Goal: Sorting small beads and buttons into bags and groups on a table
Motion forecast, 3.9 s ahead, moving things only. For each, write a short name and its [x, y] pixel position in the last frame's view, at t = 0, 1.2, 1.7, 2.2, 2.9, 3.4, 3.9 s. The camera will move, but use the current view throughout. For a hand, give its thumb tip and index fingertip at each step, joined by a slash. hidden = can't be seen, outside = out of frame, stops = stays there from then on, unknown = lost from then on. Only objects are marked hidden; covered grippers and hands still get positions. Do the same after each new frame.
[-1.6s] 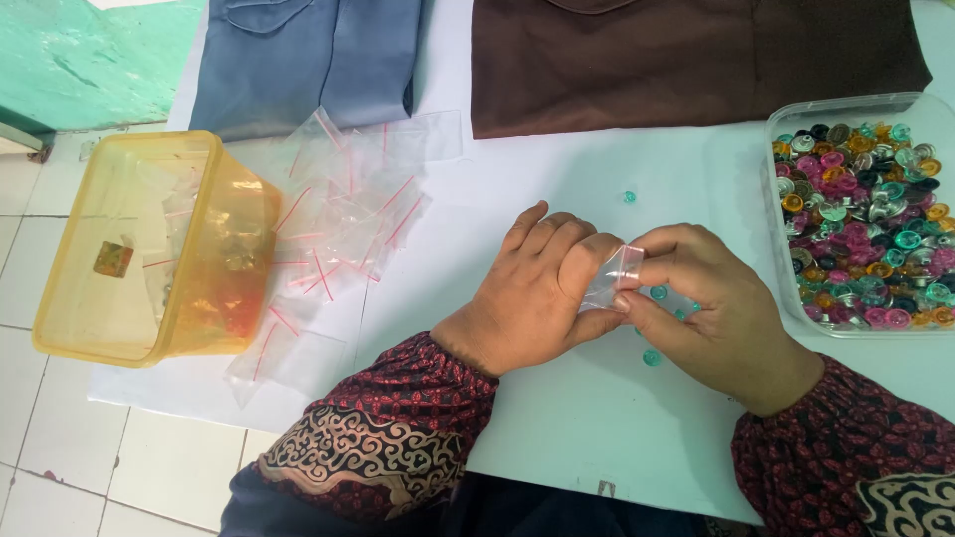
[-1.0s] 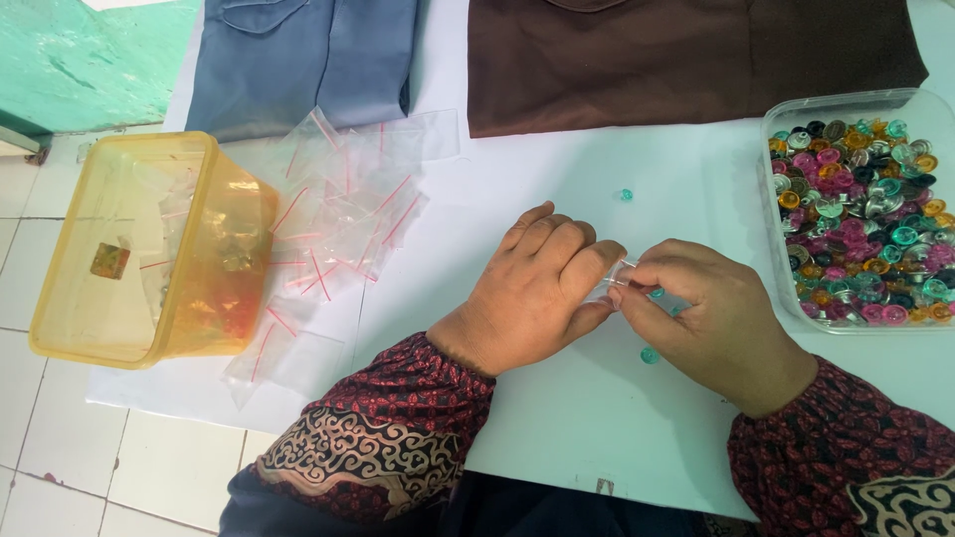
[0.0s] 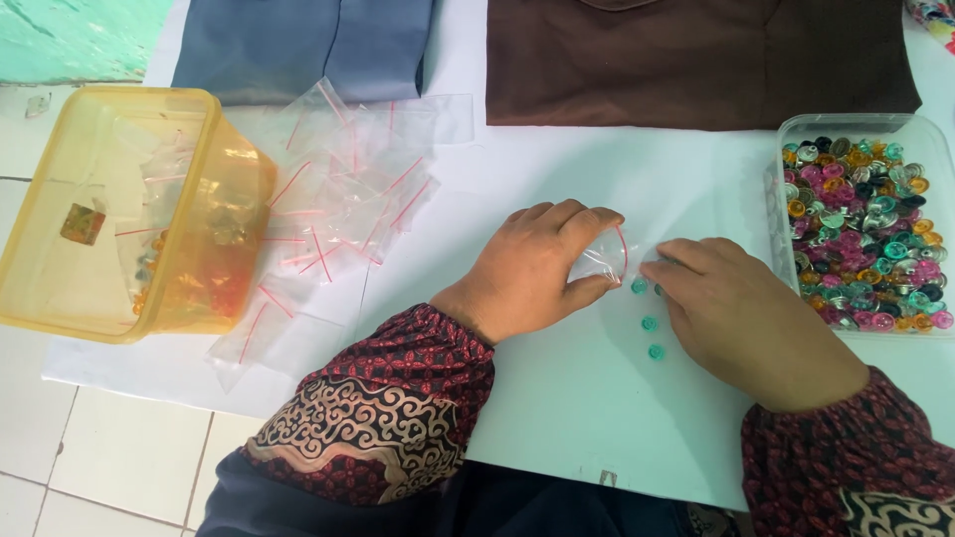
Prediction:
small clear zip bag with red seal: [604, 258] [615, 285] [613, 293] [616, 292] [605, 262] [601, 256] [601, 275]
left hand: [613, 282]/[614, 221] [621, 311]/[641, 253] [625, 319]/[649, 263] [619, 318]/[648, 260] [608, 288]/[625, 223] [601, 279]/[617, 217] [591, 292]/[626, 246]
right hand: [675, 296]/[639, 267] [651, 282]/[643, 265] [649, 292]/[636, 278] [657, 285]/[648, 266] [656, 280]/[637, 263] [632, 306]/[603, 300] [625, 315]/[594, 312]

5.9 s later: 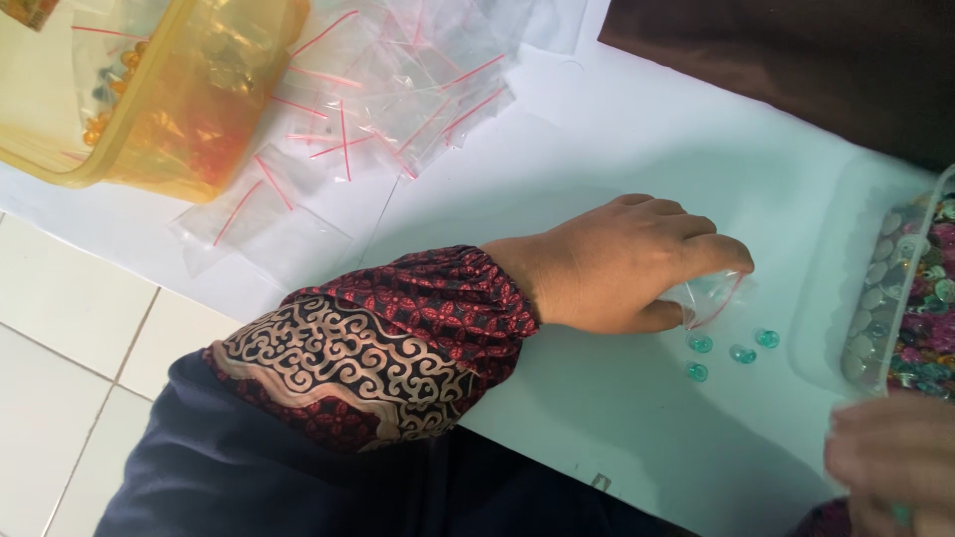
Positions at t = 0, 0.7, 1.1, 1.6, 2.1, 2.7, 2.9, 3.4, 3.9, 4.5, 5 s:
small clear zip bag with red seal: [707, 295] [767, 323] [739, 318] [731, 319] [706, 325] [717, 323] [714, 329] [705, 329] [697, 335] [689, 337] [680, 341]
teal translucent button: [521, 329] [521, 329] [565, 326] [622, 322] [699, 317] hidden hidden hidden hidden hidden hidden
teal translucent button: [700, 343] [700, 343] [700, 343] [700, 343] [700, 343] [700, 343] [700, 343] [653, 392] [703, 373] [685, 357] [663, 348]
left hand: [678, 314]/[738, 267] [754, 351]/[808, 306] [714, 338]/[770, 303] [703, 334]/[757, 298] [685, 346]/[735, 307] [695, 341]/[747, 300] [693, 344]/[743, 308] [689, 345]/[741, 312] [679, 352]/[725, 321] [668, 354]/[714, 323] [660, 359]/[705, 327]
right hand: [848, 528]/[841, 468] [655, 430]/[651, 417] [555, 386]/[535, 362] [616, 376]/[610, 368] [765, 338]/[754, 332] [728, 389]/[734, 377] [664, 416]/[682, 374] [663, 407]/[655, 386] [721, 379]/[731, 383] [704, 369]/[715, 374] [684, 365]/[692, 363]

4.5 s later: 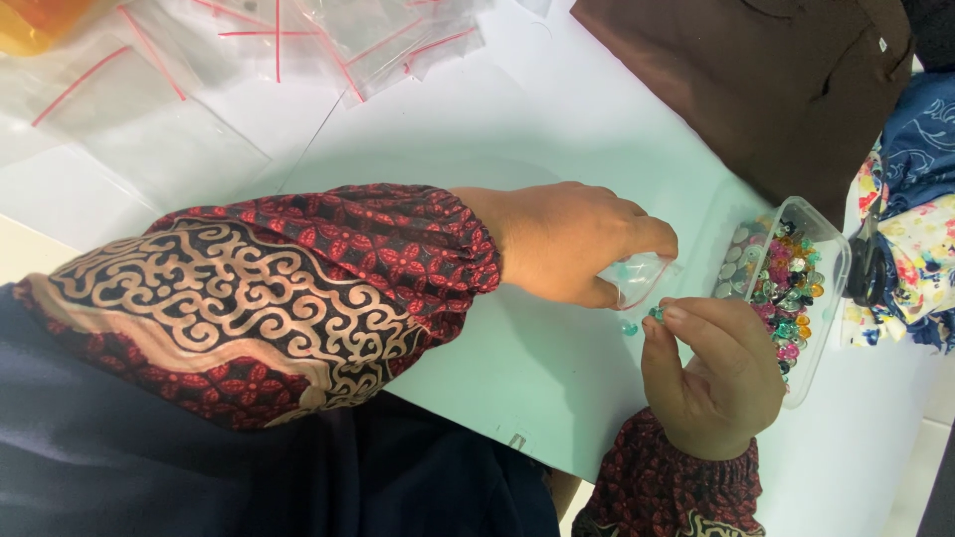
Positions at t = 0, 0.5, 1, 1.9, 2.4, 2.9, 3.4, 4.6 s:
small clear zip bag with red seal: [637, 279] [627, 283] [623, 283] [610, 287] [648, 268] [667, 271] [664, 269] [687, 275]
teal translucent button: [657, 313] [632, 306] hidden hidden hidden hidden hidden hidden
teal translucent button: [630, 328] [630, 328] [630, 328] [630, 328] [630, 328] [630, 328] [630, 328] [650, 352]
left hand: [618, 301]/[660, 261] [608, 306]/[651, 266] [601, 306]/[645, 267] [583, 300]/[628, 270] [631, 292]/[702, 232] [640, 286]/[708, 246] [641, 294]/[709, 250] [671, 301]/[735, 251]
right hand: [657, 314]/[671, 318] [637, 311]/[646, 309] [622, 310]/[633, 306] [605, 302]/[612, 290] [741, 305]/[737, 302] [652, 321]/[633, 294] [744, 303]/[750, 310] [660, 367]/[646, 345]

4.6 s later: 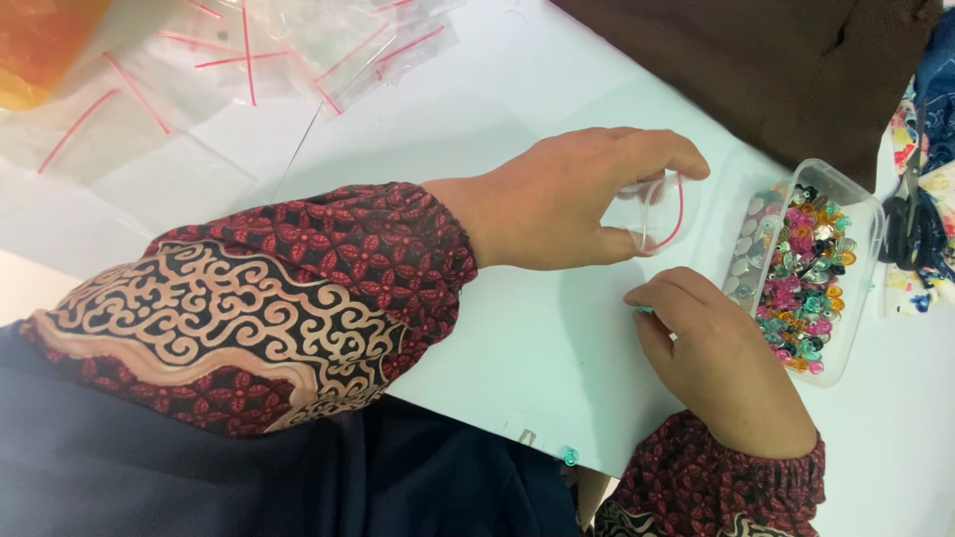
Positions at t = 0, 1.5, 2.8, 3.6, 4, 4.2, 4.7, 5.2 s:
small clear zip bag with red seal: [649, 213] [637, 235] [772, 120] [752, 118] [754, 31] [761, 23] [758, 23] [755, 35]
left hand: [637, 244]/[695, 179] [623, 266]/[678, 206] [764, 120]/[763, 127] [740, 155]/[750, 137] [737, 57]/[745, 65] [730, 54]/[737, 51] [709, 63]/[738, 39] [705, 69]/[742, 39]
right hand: [648, 318]/[631, 297] [601, 425]/[582, 411] [785, 165]/[793, 101] [715, 188]/[748, 127] [745, 115]/[768, 56] [755, 100]/[768, 33] [761, 92]/[772, 33] [739, 102]/[766, 35]

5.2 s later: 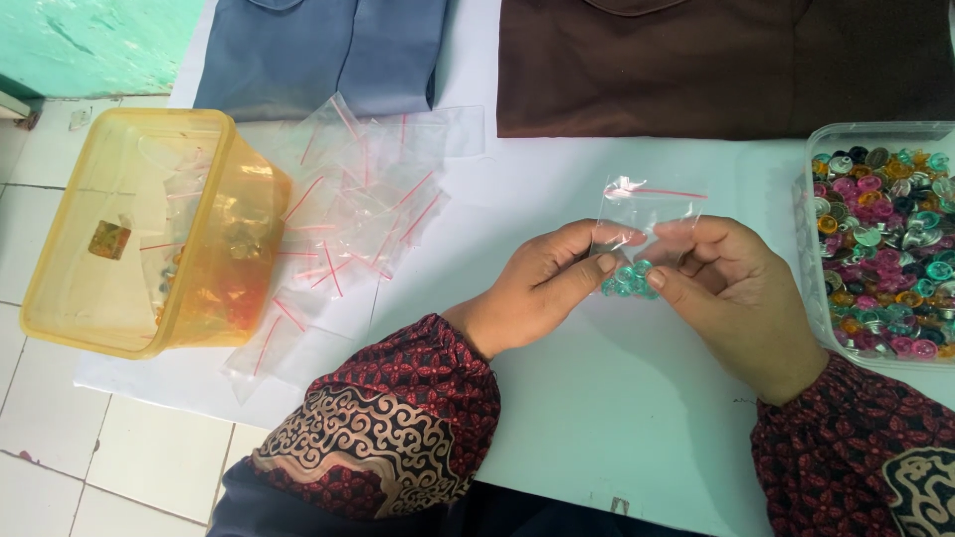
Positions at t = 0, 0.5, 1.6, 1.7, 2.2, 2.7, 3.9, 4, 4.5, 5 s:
small clear zip bag with red seal: [646, 239] [645, 240] [650, 249] [652, 252] [654, 256] [640, 275] [649, 274] [648, 273] [637, 274] [637, 293]
left hand: [610, 261]/[638, 241] [612, 282]/[641, 241] [615, 272]/[643, 247] [614, 275]/[644, 247] [614, 285]/[645, 246] [637, 317]/[646, 222] [615, 281]/[632, 262] [608, 278]/[623, 257] [641, 310]/[637, 220] [631, 337]/[653, 237]
right hand: [654, 275]/[658, 236] [655, 272]/[656, 236] [658, 271]/[653, 243] [659, 272]/[651, 245] [657, 272]/[648, 245] [643, 288]/[631, 264] [659, 272]/[656, 256] [661, 273]/[658, 259] [643, 293]/[645, 273] [611, 331]/[644, 286]

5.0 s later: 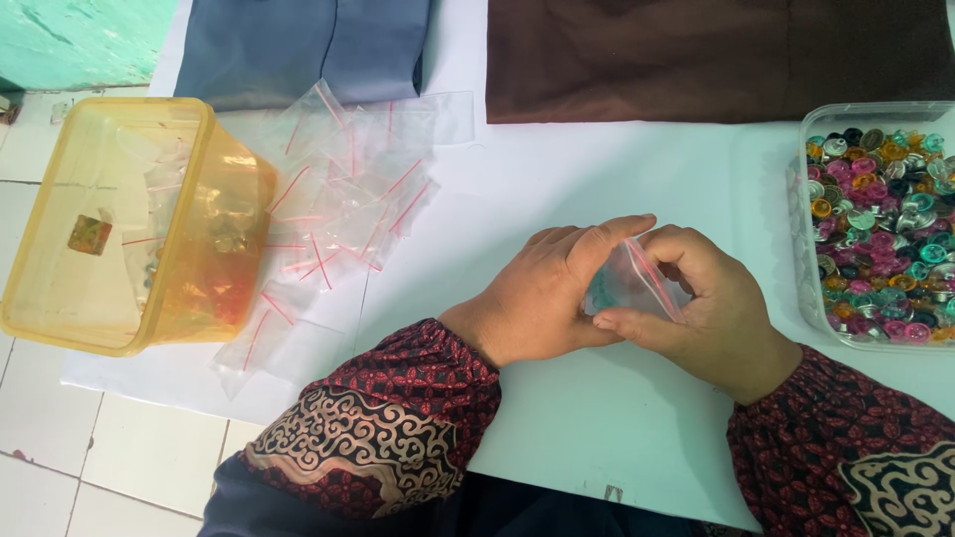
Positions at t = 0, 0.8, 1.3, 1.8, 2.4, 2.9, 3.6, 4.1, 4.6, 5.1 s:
small clear zip bag with red seal: [628, 280] [616, 290] [610, 291] [614, 289] [616, 288] [622, 291] [614, 286] [617, 280] [606, 265] [612, 251]
left hand: [623, 325]/[644, 224] [620, 330]/[642, 224] [630, 327]/[644, 218] [614, 322]/[640, 223] [609, 316]/[639, 232] [614, 313]/[640, 237] [606, 335]/[629, 235] [600, 315]/[619, 253] [590, 262]/[608, 235] [617, 324]/[636, 299]
right hand: [603, 319]/[635, 273] [607, 324]/[612, 283] [607, 339]/[609, 273] [606, 321]/[613, 262] [612, 310]/[614, 258] [616, 307]/[614, 265] [919, 169]/[908, 163] [848, 244]/[861, 235] [848, 220]/[850, 237] [762, 288]/[756, 286]

